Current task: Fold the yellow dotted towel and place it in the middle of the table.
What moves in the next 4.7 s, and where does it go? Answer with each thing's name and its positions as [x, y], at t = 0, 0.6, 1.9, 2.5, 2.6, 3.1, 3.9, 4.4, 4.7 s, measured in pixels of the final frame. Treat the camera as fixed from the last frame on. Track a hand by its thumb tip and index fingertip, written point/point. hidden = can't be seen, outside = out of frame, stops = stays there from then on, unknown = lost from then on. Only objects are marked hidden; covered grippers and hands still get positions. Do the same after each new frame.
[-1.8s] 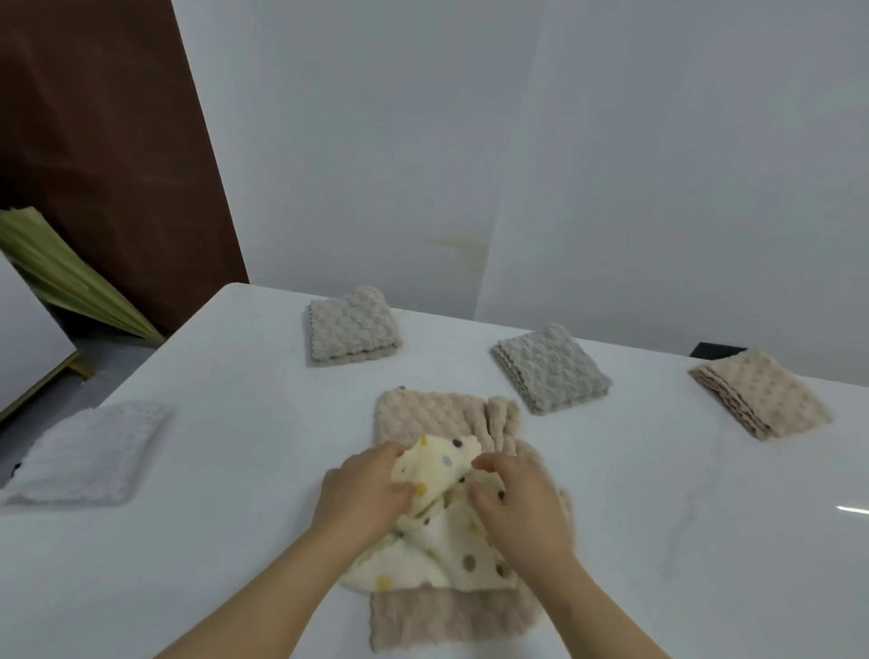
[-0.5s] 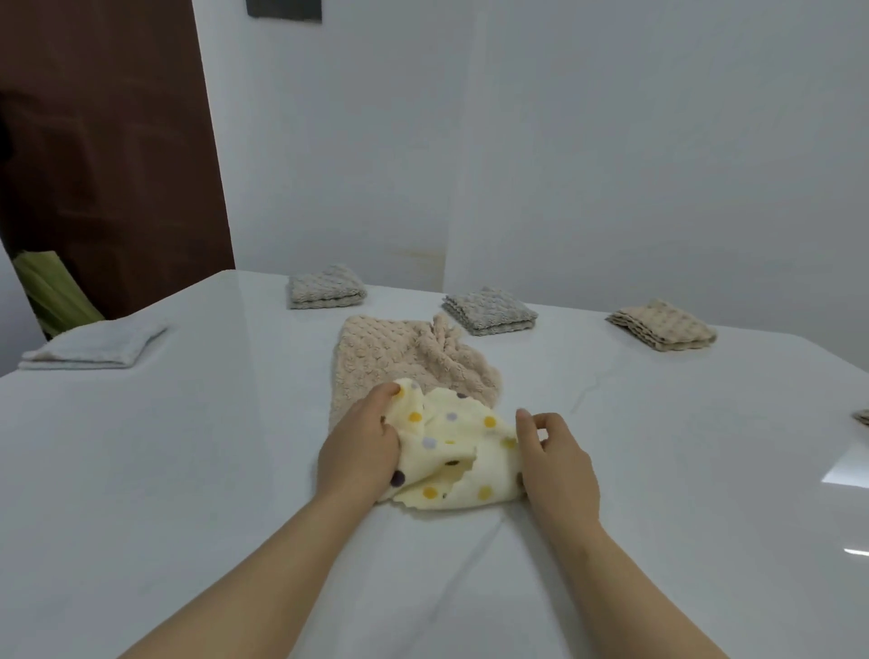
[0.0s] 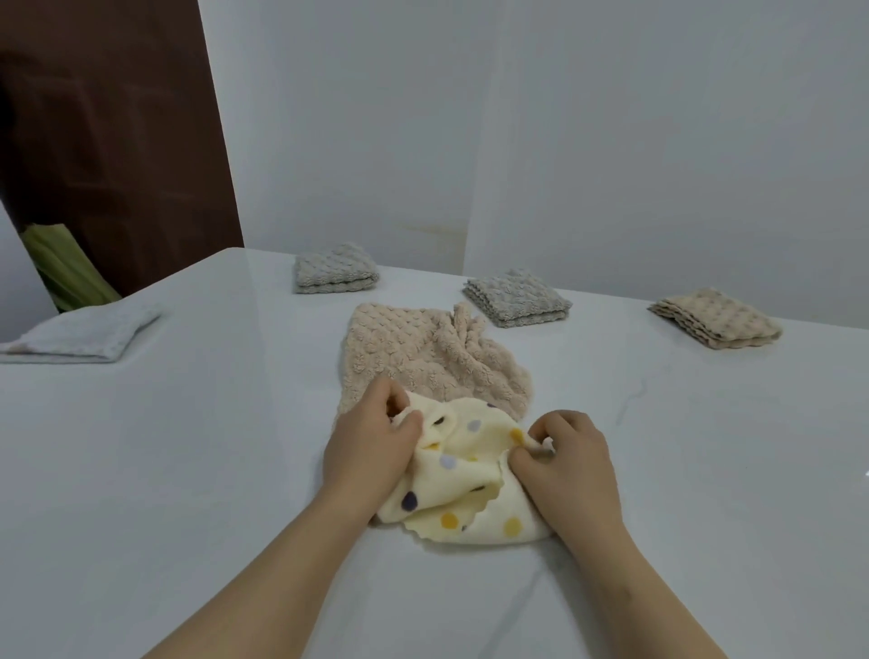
yellow dotted towel: [462, 473] [456, 485] [472, 449] [470, 471] [469, 468] [475, 461] [486, 459] [505, 449] [511, 444]
left hand: [413, 405]/[407, 407] [405, 409]/[423, 380] [472, 461]/[467, 436] [466, 472]/[459, 451] [452, 467]/[455, 452] [450, 460]/[452, 448] [477, 531]/[474, 448] [421, 403]/[407, 418] [387, 416]/[396, 423]
right hand: [520, 444]/[524, 445] [544, 448]/[514, 417] [544, 438]/[526, 423] [545, 445]/[534, 415] [538, 445]/[524, 424] [534, 441]/[520, 450] [559, 421]/[557, 432] [614, 400]/[614, 409] [649, 400]/[647, 403]

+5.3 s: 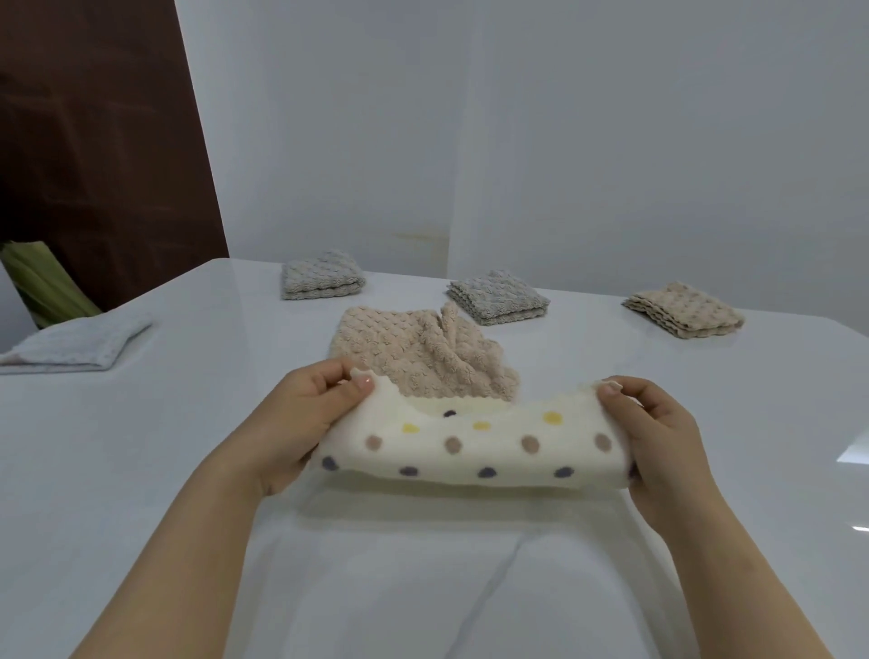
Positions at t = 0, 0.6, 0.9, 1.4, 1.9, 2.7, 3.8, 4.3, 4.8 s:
yellow dotted towel: [475, 443] [460, 458] [457, 455] [487, 454] [618, 504] [590, 473] [570, 465] [567, 449] [559, 467]
left hand: [371, 373]/[379, 390] [359, 392]/[362, 405] [363, 402]/[365, 408] [399, 392]/[401, 397] [526, 430]/[528, 434] [493, 406]/[493, 408] [517, 431]/[502, 411] [516, 401]/[493, 374] [495, 426]/[495, 404]
right hand: [595, 388]/[595, 393] [571, 413]/[564, 418] [560, 436]/[557, 421] [595, 431]/[576, 422] [733, 483]/[719, 478] [692, 425]/[684, 435] [643, 436]/[645, 433] [655, 425]/[678, 434] [648, 443]/[644, 428]

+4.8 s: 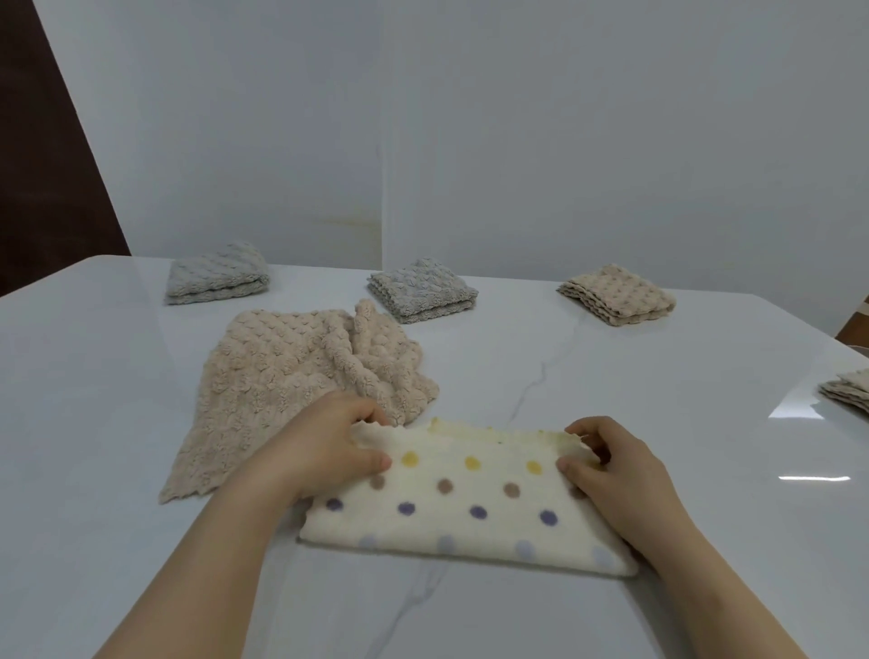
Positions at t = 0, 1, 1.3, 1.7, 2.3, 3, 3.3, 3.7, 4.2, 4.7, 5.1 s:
yellow dotted towel: [466, 496] [476, 495] [472, 496] [468, 498] [462, 496] [449, 487] [448, 484] [451, 479] [491, 437] [519, 508] [513, 472]
left hand: [393, 452]/[392, 428] [431, 448]/[435, 417] [427, 443]/[444, 417] [419, 435]/[400, 423] [395, 441]/[366, 437] [375, 413]/[361, 406] [371, 405]/[364, 402] [371, 400]/[361, 400] [366, 365]/[364, 366] [433, 427]/[426, 402] [434, 447]/[435, 411]
right hand: [565, 458]/[560, 442] [547, 455]/[526, 423] [551, 455]/[546, 431] [555, 457]/[552, 453] [558, 457]/[557, 442] [569, 451]/[577, 458] [551, 455]/[528, 433] [568, 429]/[559, 435] [622, 397]/[636, 404] [631, 429]/[632, 419] [610, 449]/[622, 399]

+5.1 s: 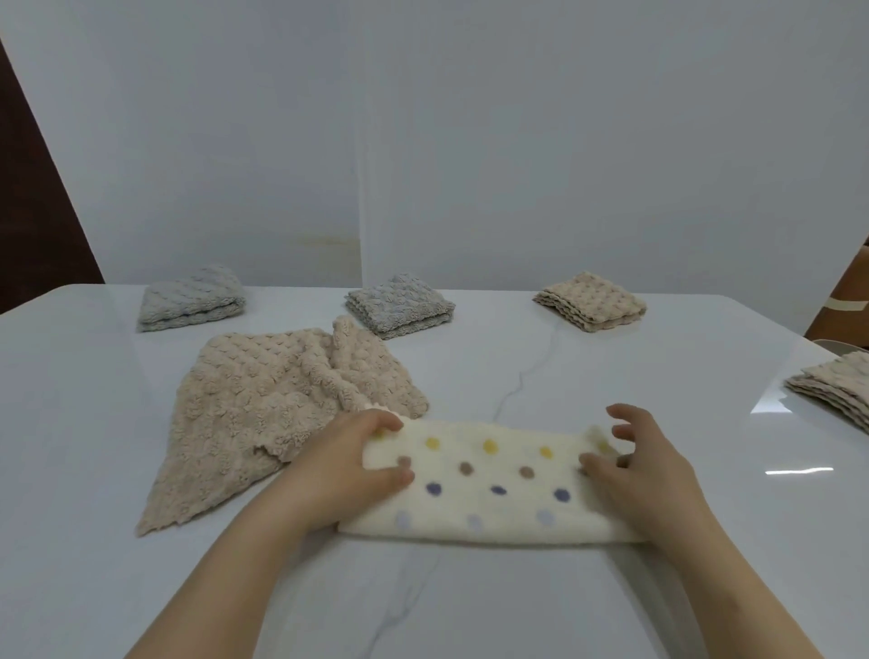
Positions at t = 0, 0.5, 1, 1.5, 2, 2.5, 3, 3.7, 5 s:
yellow dotted towel: [492, 484] [492, 475] [497, 478] [517, 483] [521, 479] [436, 492] [444, 484] [457, 481] [468, 522]
left hand: [411, 464]/[411, 427] [424, 461]/[410, 423] [481, 473]/[464, 402] [531, 521]/[502, 439] [495, 498]/[480, 432] [417, 394]/[424, 382] [379, 443]/[402, 446] [414, 455]/[403, 422] [428, 513]/[402, 482]
right hand: [585, 455]/[595, 405] [575, 461]/[611, 421] [562, 457]/[611, 450] [613, 441]/[629, 433] [607, 426]/[605, 429] [441, 469]/[423, 453] [470, 463]/[462, 464] [507, 451]/[505, 463] [523, 523]/[537, 534]

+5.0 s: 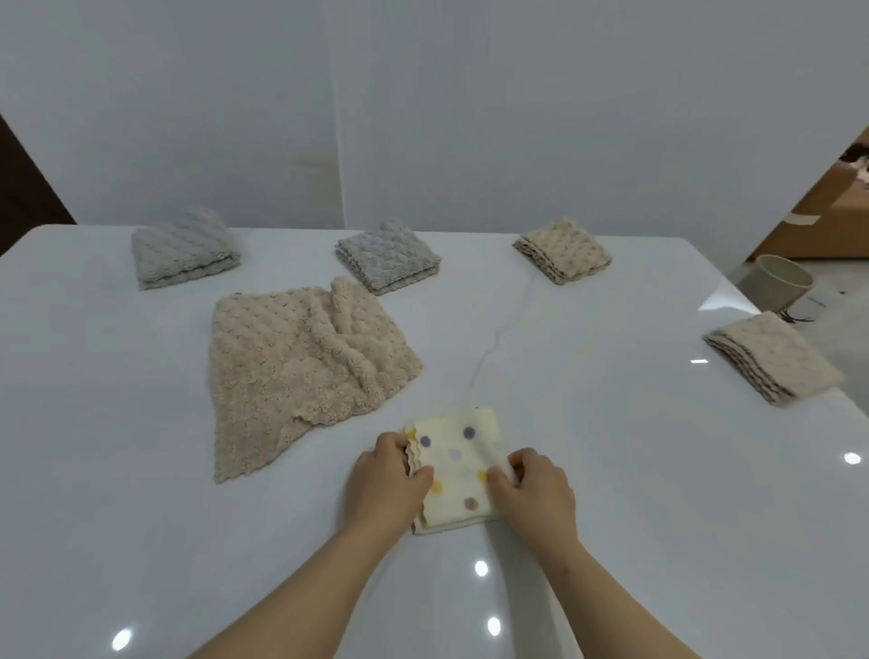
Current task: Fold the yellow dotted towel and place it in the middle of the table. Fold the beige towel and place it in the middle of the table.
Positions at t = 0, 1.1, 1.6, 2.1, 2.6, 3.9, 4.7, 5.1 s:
yellow dotted towel: [456, 470] [661, 581] [670, 594] [689, 539] stops
beige textured towel: [301, 364] [301, 364] [301, 364] [301, 364] [314, 357] [338, 399] [352, 395] [346, 436]
left hand: [428, 462]/[406, 437] [725, 615]/[699, 597] [667, 571]/[640, 554] [419, 473]/[418, 463] [282, 420]/[292, 411] [260, 397]/[289, 400] [269, 379]/[268, 351] [298, 422]/[281, 386]
right hand: [494, 466]/[503, 474] [782, 601]/[816, 610] [758, 565]/[729, 512] [510, 494]/[493, 474] [340, 404]/[346, 367] [306, 444]/[303, 387] [358, 415]/[341, 392] [380, 426]/[388, 405]

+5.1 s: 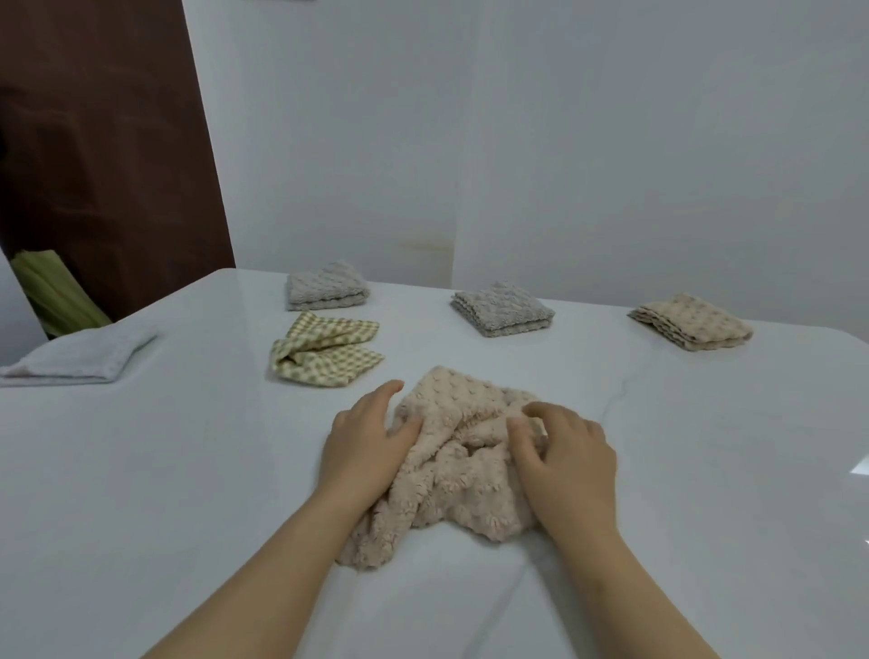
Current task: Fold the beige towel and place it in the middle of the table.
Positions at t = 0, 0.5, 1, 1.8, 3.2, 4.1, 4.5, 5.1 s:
beige textured towel: [451, 459] [427, 495] [437, 505] [457, 443] [475, 443] [460, 476] [438, 532] [396, 592]
left hand: [418, 405]/[404, 373] [401, 455]/[383, 468] [417, 438]/[408, 464] [399, 377]/[416, 358] [412, 460]/[419, 443] [319, 540]/[349, 513] [261, 594]/[285, 594] [179, 615]/[169, 657]
right hand: [509, 411]/[513, 403] [461, 451]/[437, 440] [466, 444]/[460, 410] [518, 386]/[513, 374] [593, 478]/[573, 458] [635, 595]/[588, 535] [611, 632]/[581, 580] [584, 625]/outside

